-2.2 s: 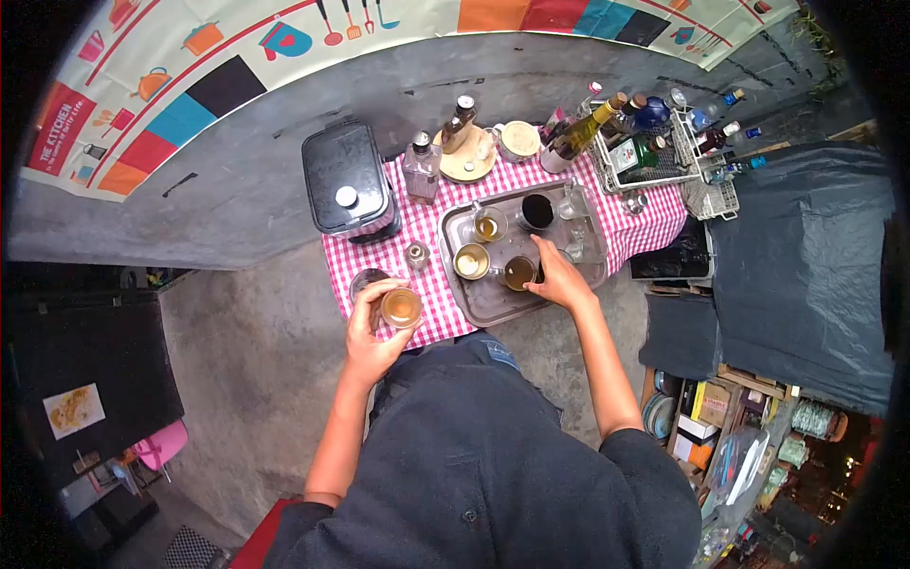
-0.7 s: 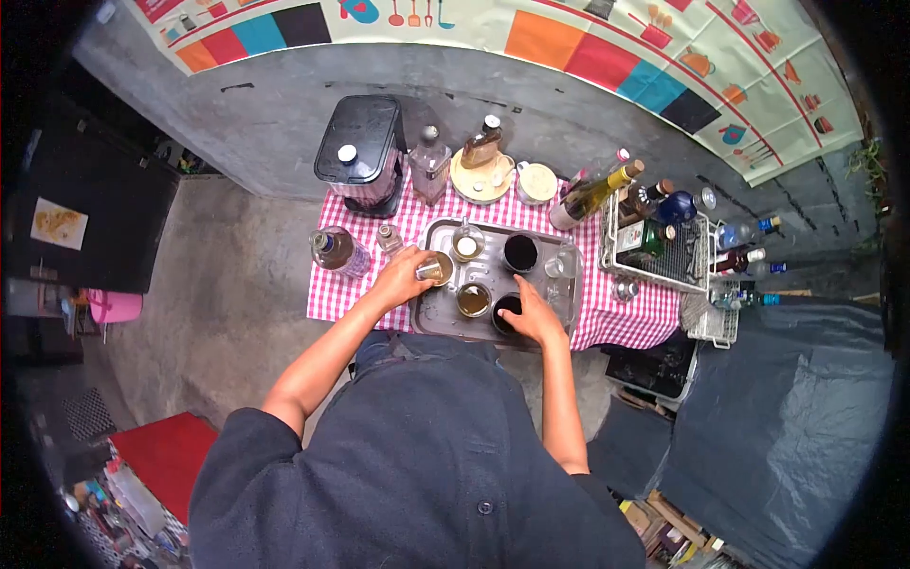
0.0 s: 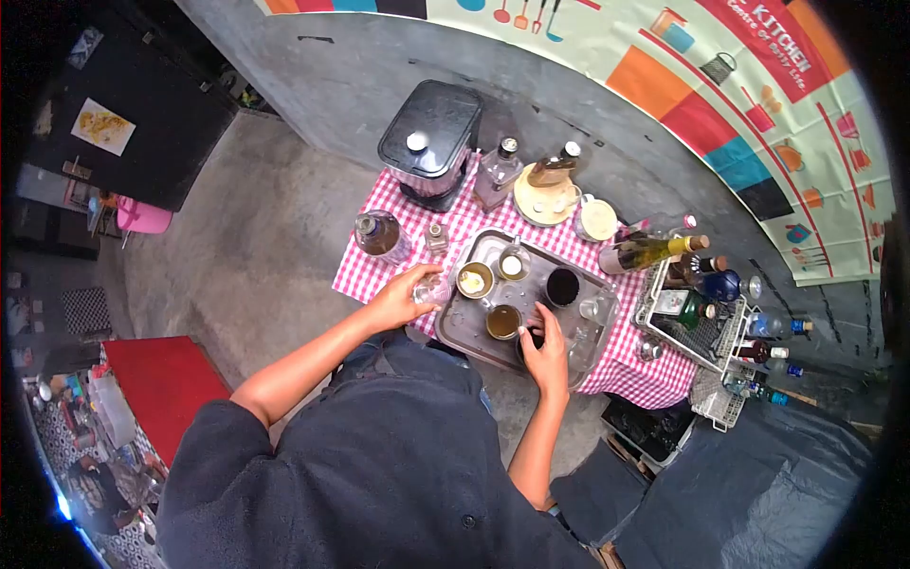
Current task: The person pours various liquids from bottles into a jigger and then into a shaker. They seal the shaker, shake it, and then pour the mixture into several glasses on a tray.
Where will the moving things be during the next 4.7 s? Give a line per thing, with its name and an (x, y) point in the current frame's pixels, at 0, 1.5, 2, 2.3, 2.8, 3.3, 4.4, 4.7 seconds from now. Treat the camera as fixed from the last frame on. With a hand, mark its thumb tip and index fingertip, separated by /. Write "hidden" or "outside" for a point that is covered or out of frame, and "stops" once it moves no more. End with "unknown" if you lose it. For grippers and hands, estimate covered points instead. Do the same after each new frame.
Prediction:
clear shot glass: (431, 290) (381, 208) (352, 193) (319, 163) (357, 169) (403, 214) (441, 255) (428, 249)
large blue-labelled bottle of amber liquid: (381, 236) (392, 255) (371, 243) (386, 247) (434, 246) (481, 308) (532, 339) (519, 337)
left hand: (439, 311)/(443, 270) (387, 218)/(387, 193) (356, 206)/(358, 177) (332, 174)/(331, 142) (370, 191)/(365, 144) (412, 237)/(413, 190) (439, 275)/(452, 234) (424, 267)/(440, 228)
right hand: (523, 330)/(538, 306) (367, 252)/(407, 226) (328, 247)/(374, 213) (315, 261)/(347, 215) (376, 276)/(434, 202) (458, 344)/(472, 268) (523, 370)/(526, 317) (503, 367)/(508, 311)

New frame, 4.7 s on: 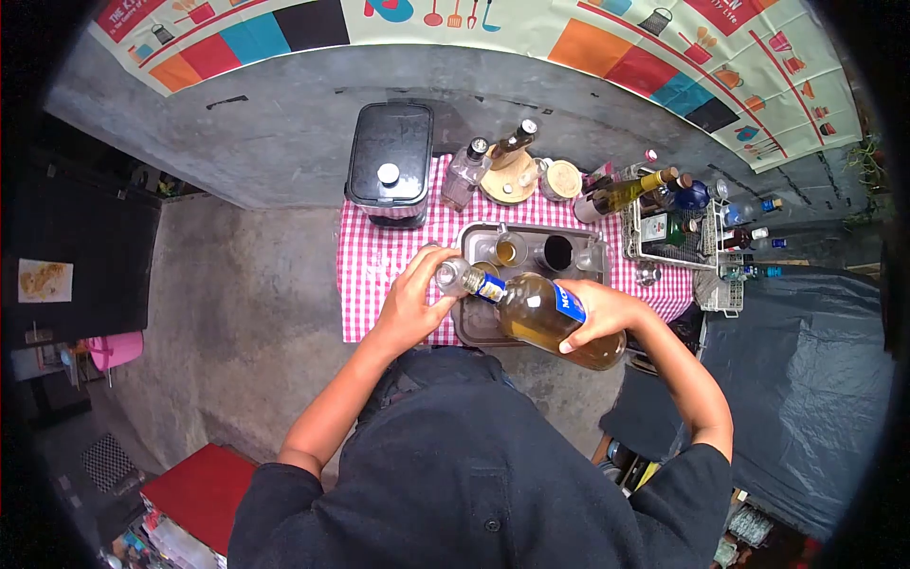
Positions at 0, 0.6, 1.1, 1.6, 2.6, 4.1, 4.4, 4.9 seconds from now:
clear shot glass: (452, 277) (403, 282) (377, 285) (378, 287) (348, 283) (329, 278) (308, 266) (281, 265)
large blue-labelled bottle of amber liquid: (553, 317) (506, 336) (471, 342) (472, 348) (427, 347) (398, 338) (376, 304) (373, 249)
left hand: (455, 295)/(457, 254) (409, 301)/(410, 259) (381, 303)/(382, 262) (384, 305)/(382, 267) (353, 300)/(351, 265) (336, 295)/(334, 259) (318, 282)/(310, 245) (294, 282)/(283, 246)
right hand: (561, 352)/(541, 302) (514, 373)/(501, 320) (479, 381)/(471, 323) (479, 385)/(473, 328) (433, 388)/(435, 332) (398, 381)/(419, 315) (370, 348)/(391, 288) (356, 271)/(396, 237)

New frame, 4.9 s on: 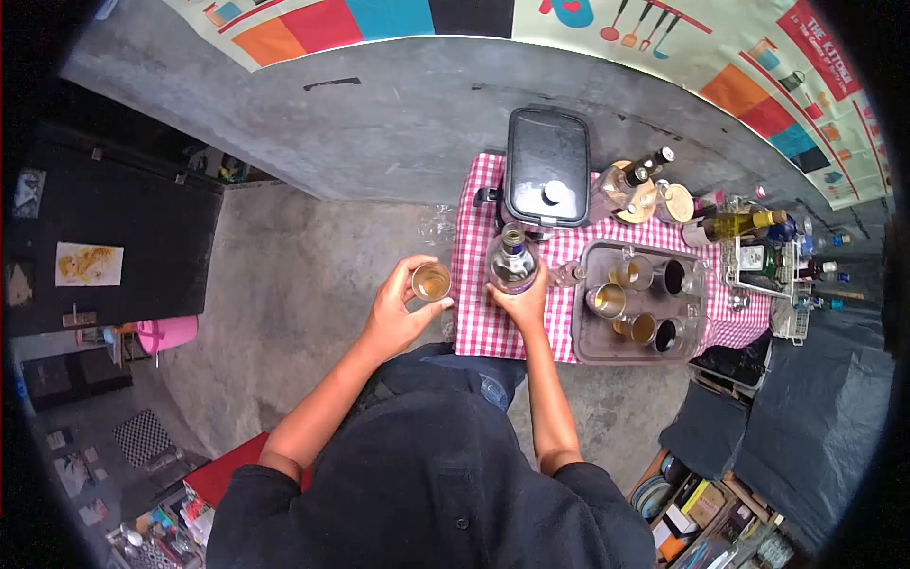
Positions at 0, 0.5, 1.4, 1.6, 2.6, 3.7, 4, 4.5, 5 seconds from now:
clear shot glass: (429, 282) (439, 278) (571, 323) (606, 333) (619, 305) (469, 302) (454, 301) (447, 284) (478, 289)
large blue-labelled bottle of amber liquid: (512, 265) (518, 271) (525, 285) (525, 285) (525, 285) (525, 285) (525, 285) (525, 282) (558, 335)
left hand: (445, 302)/(432, 260) (453, 300)/(447, 257) (576, 348)/(584, 302) (609, 355)/(616, 314) (618, 317)/(608, 288) (481, 316)/(474, 289) (468, 317)/(462, 287) (457, 301)/(456, 269) (489, 306)/(486, 271)
right hand: (489, 285)/(533, 252) (496, 290)/(537, 256) (643, 345)/(666, 303) (645, 345)/(664, 296) (635, 349)/(641, 297) (537, 321)/(552, 260) (507, 298)/(527, 249) (511, 276)/(515, 264) (539, 315)/(533, 308)

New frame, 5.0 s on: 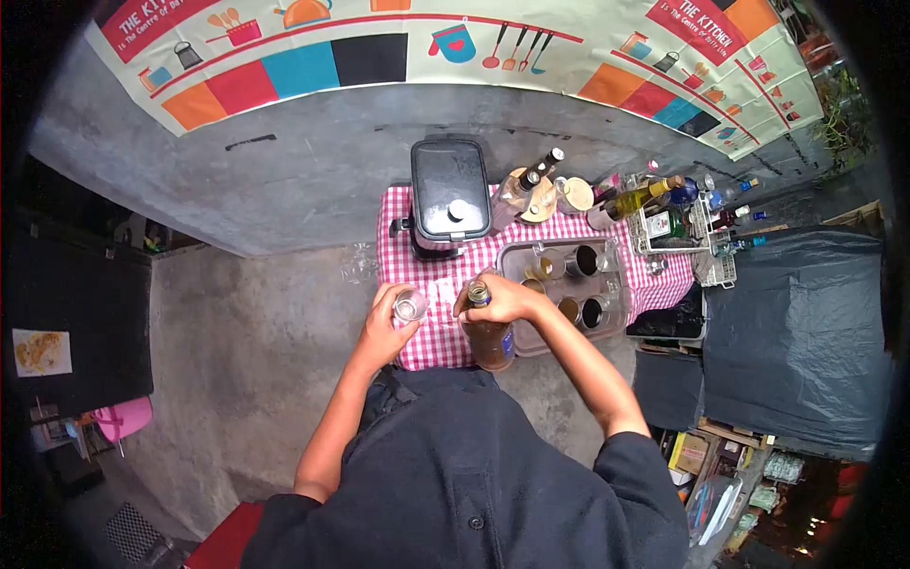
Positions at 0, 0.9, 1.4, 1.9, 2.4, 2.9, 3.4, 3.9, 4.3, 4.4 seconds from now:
clear shot glass: (408, 307) (500, 308) (507, 305) (507, 297) (506, 302) (507, 308) stops
large blue-labelled bottle of amber liquid: (489, 333) (556, 359) (565, 355) (573, 347) (572, 351) (573, 358) stops
left hand: (421, 321)/(412, 290) (501, 326)/(506, 291) (507, 322)/(509, 286) (508, 314)/(509, 280) (507, 318)/(507, 285) (506, 324)/(507, 290) stops
right hand: (466, 318)/(460, 314) (509, 344)/(508, 340) (514, 334)/(519, 336) (514, 327)/(521, 326) (513, 333)/(522, 331) (512, 337)/(519, 339) stops

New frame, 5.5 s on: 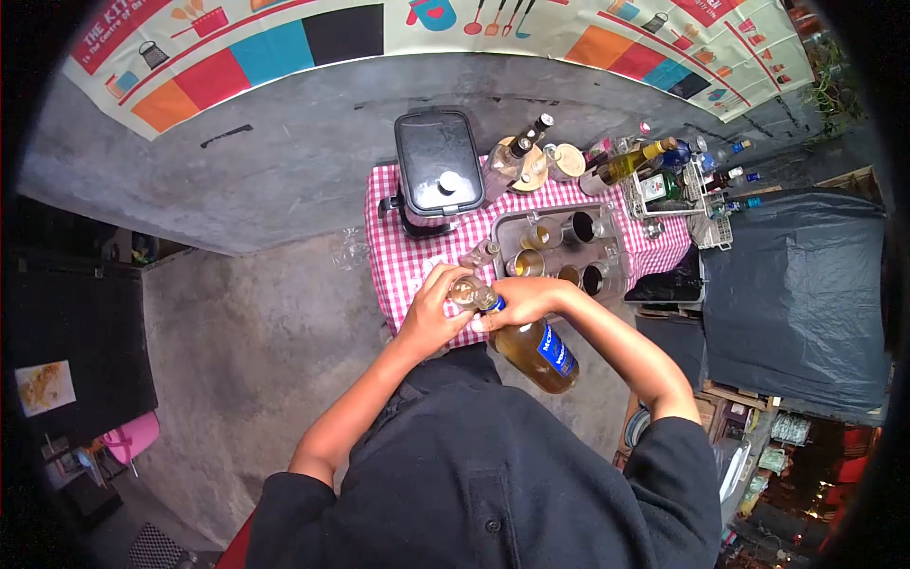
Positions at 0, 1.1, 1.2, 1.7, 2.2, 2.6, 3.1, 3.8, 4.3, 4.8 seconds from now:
clear shot glass: (464, 292) (361, 303) (364, 302) (368, 299) (492, 308) (524, 287) (528, 268) (524, 289) (434, 326) (377, 315)
large blue-labelled bottle of amber liquid: (533, 347) (432, 272) stops
left hand: (469, 308)/(471, 273) (381, 321)/(365, 283) (384, 318)/(367, 280) (388, 311)/(371, 273) (505, 324)/(488, 291) (538, 296)/(519, 271) (536, 281)/(521, 257) (535, 302)/(520, 275) (449, 336)/(425, 315) (394, 325)/(372, 300)
right hand: (476, 335)/(494, 324) (419, 273)/(423, 245) (424, 275)/(429, 236) (497, 292)/(507, 236) (563, 296)/(567, 253) (561, 297)/(560, 262) (558, 299)/(556, 257) (571, 284)/(574, 247) (528, 278)/(525, 234) (483, 268)/(466, 234)

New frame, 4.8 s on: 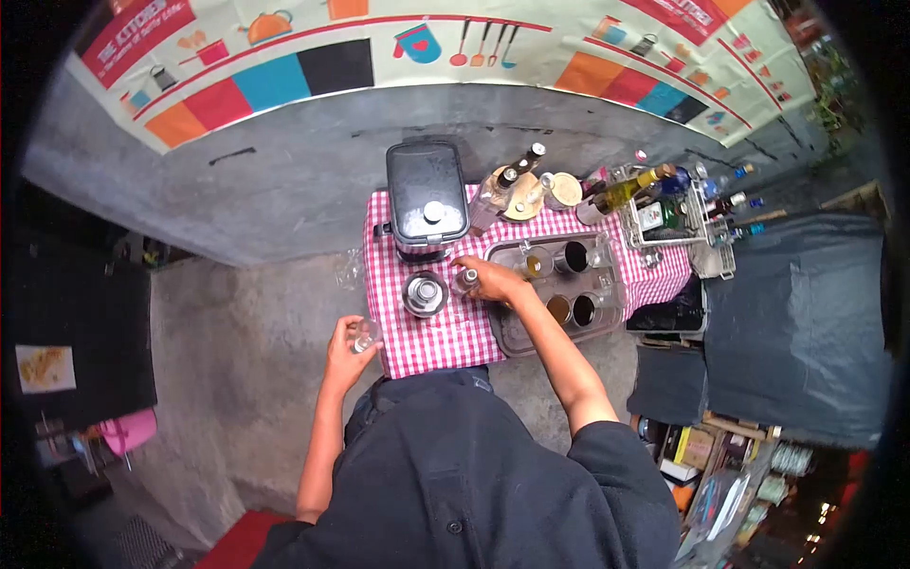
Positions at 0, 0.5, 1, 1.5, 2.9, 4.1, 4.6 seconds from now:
clear shot glass: (364, 336) (346, 320) (364, 303) (489, 311) (601, 317) stops
small clear bottle of yellow liquid: (466, 280) (477, 271) (539, 279) (554, 308) (637, 313) (652, 312) (642, 309)
left hand: (379, 346)/(360, 321) (362, 335)/(347, 304) (381, 321)/(363, 279) (501, 336)/(489, 292) (601, 337)/(612, 299) (607, 335)/(611, 300) (607, 334)/(604, 298)
right hand: (471, 295)/(455, 261) (472, 285)/(480, 262) (565, 277)/(545, 236) (553, 336)/(555, 295) (644, 331)/(648, 301) (662, 329)/(665, 300) (654, 330)/(651, 297)

